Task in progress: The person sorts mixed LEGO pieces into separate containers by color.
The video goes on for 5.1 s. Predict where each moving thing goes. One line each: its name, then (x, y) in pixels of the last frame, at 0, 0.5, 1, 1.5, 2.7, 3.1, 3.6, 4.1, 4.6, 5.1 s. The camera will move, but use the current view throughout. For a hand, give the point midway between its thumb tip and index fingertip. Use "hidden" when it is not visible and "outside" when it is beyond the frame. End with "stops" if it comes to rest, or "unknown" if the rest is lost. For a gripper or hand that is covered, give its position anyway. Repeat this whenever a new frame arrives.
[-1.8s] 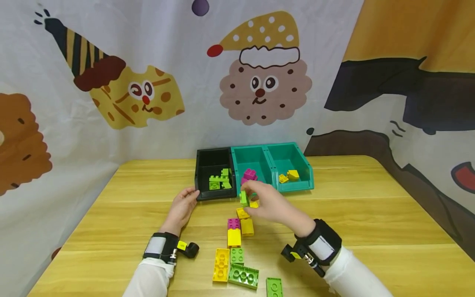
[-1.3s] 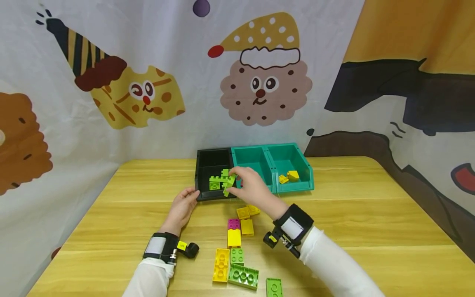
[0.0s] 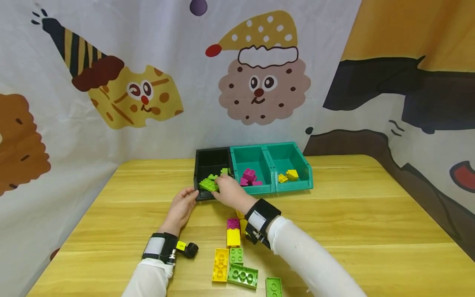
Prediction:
right hand: (215, 190) (217, 188) (215, 193) (220, 184) (246, 207) (250, 228) (262, 255) (275, 277) (274, 282) (271, 283)

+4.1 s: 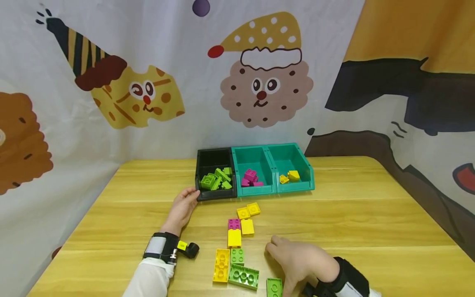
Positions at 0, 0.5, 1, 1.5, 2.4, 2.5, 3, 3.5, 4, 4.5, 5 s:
long flat green LEGO plate: (275, 290) (275, 290) (275, 290) (271, 287) (271, 280) (272, 277) (269, 268) (268, 255) (253, 231) (238, 213) (220, 213)
right hand: (276, 278) (275, 283) (272, 284) (267, 293) (267, 285) (268, 281) (268, 267) (268, 254) (254, 230) (239, 204) (229, 195)

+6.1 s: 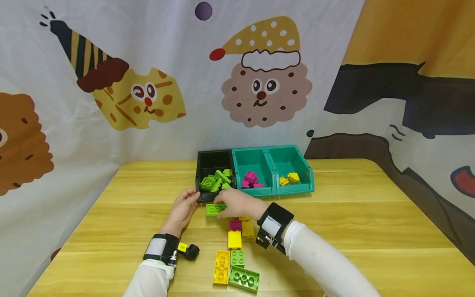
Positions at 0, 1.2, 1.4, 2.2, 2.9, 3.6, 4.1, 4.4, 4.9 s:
long flat green LEGO plate: (216, 210) (220, 178) (218, 180) (217, 185) (221, 186) stops
right hand: (217, 213) (224, 182) (222, 184) (224, 189) (232, 190) (252, 204) (247, 227) (245, 236) (245, 239)

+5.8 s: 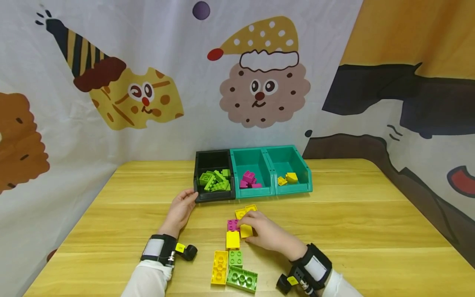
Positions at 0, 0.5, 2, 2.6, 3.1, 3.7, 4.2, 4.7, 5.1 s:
yellow LEGO brick: (246, 231) (246, 231) (259, 213) (279, 184) (284, 177) (283, 176) (283, 175) (284, 177) (283, 179)
right hand: (243, 236) (242, 236) (261, 218) (282, 190) (289, 181) (285, 180) (287, 177) (288, 177) (289, 173)

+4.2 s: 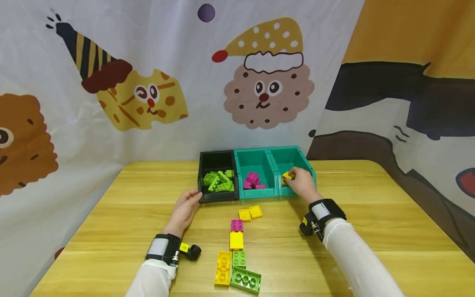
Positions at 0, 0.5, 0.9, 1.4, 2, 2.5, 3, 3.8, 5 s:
flat square yellow LEGO plate: (256, 212) (256, 212) (256, 212) (256, 212) (256, 212) (256, 212) (256, 212) (256, 213) (260, 203)
right hand: (291, 178) (292, 178) (293, 174) (285, 179) (270, 195) (262, 204) (257, 211) (254, 216) (259, 205)

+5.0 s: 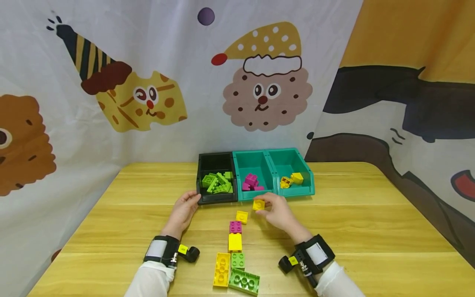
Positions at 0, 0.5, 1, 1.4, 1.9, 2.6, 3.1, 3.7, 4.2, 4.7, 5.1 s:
flat square yellow LEGO plate: (258, 205) (281, 187) (291, 181) (288, 181) stops
right hand: (257, 206) (280, 187) (292, 181) (288, 181) (286, 180) (286, 181) (287, 181) (283, 179) (270, 194) (258, 215) (289, 188)

